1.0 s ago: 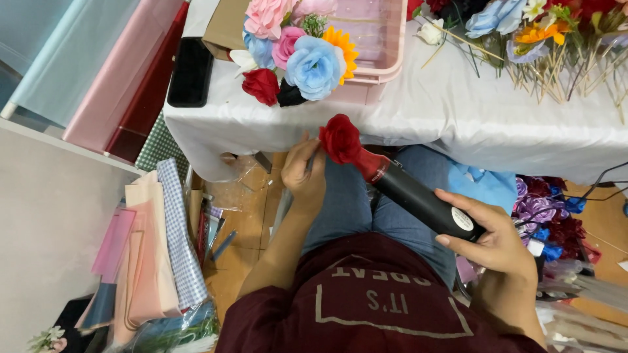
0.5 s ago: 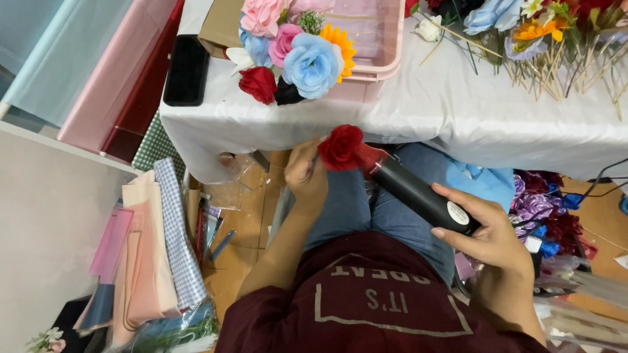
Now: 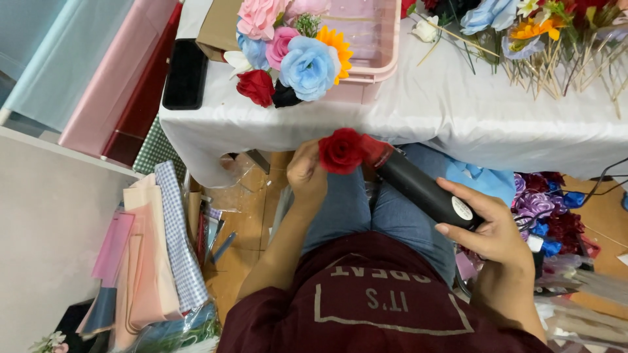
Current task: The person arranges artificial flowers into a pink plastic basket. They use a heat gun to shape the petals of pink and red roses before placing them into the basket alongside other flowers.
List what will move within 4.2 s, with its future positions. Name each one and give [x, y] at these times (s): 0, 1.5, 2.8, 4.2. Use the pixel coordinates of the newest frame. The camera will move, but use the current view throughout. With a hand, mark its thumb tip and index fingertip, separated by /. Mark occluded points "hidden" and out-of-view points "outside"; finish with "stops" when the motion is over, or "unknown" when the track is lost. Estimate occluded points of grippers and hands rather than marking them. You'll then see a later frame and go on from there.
red artificial rose on a stick: [341, 151] [339, 156] [329, 129] [339, 136]
black heat gun with red nozzle: [419, 187] [411, 205] [427, 170] [405, 192]
left hand: [329, 152]/[327, 142] [322, 152]/[325, 143] [339, 155]/[320, 134] [344, 159]/[331, 141]
right hand: [439, 228]/[440, 183] [435, 241]/[429, 199] [443, 216]/[452, 171] [425, 228]/[426, 188]

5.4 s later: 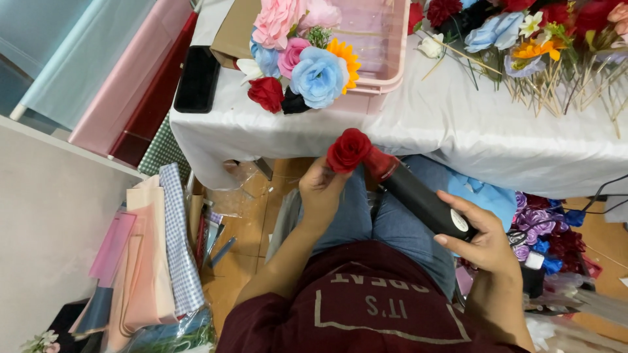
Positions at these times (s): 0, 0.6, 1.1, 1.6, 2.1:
red artificial rose on a stick: [348, 150] [360, 161] [361, 159] [364, 164] [353, 155]
black heat gun with red nozzle: [418, 197] [432, 192] [433, 188] [435, 179] [427, 198]
left hand: [350, 169]/[342, 152] [344, 169]/[345, 156] [351, 168]/[350, 154] [354, 169]/[358, 163] [351, 167]/[349, 150]
right hand: [438, 238]/[441, 196] [448, 234]/[452, 190] [447, 229]/[453, 186] [443, 220]/[456, 181] [445, 237]/[447, 196]

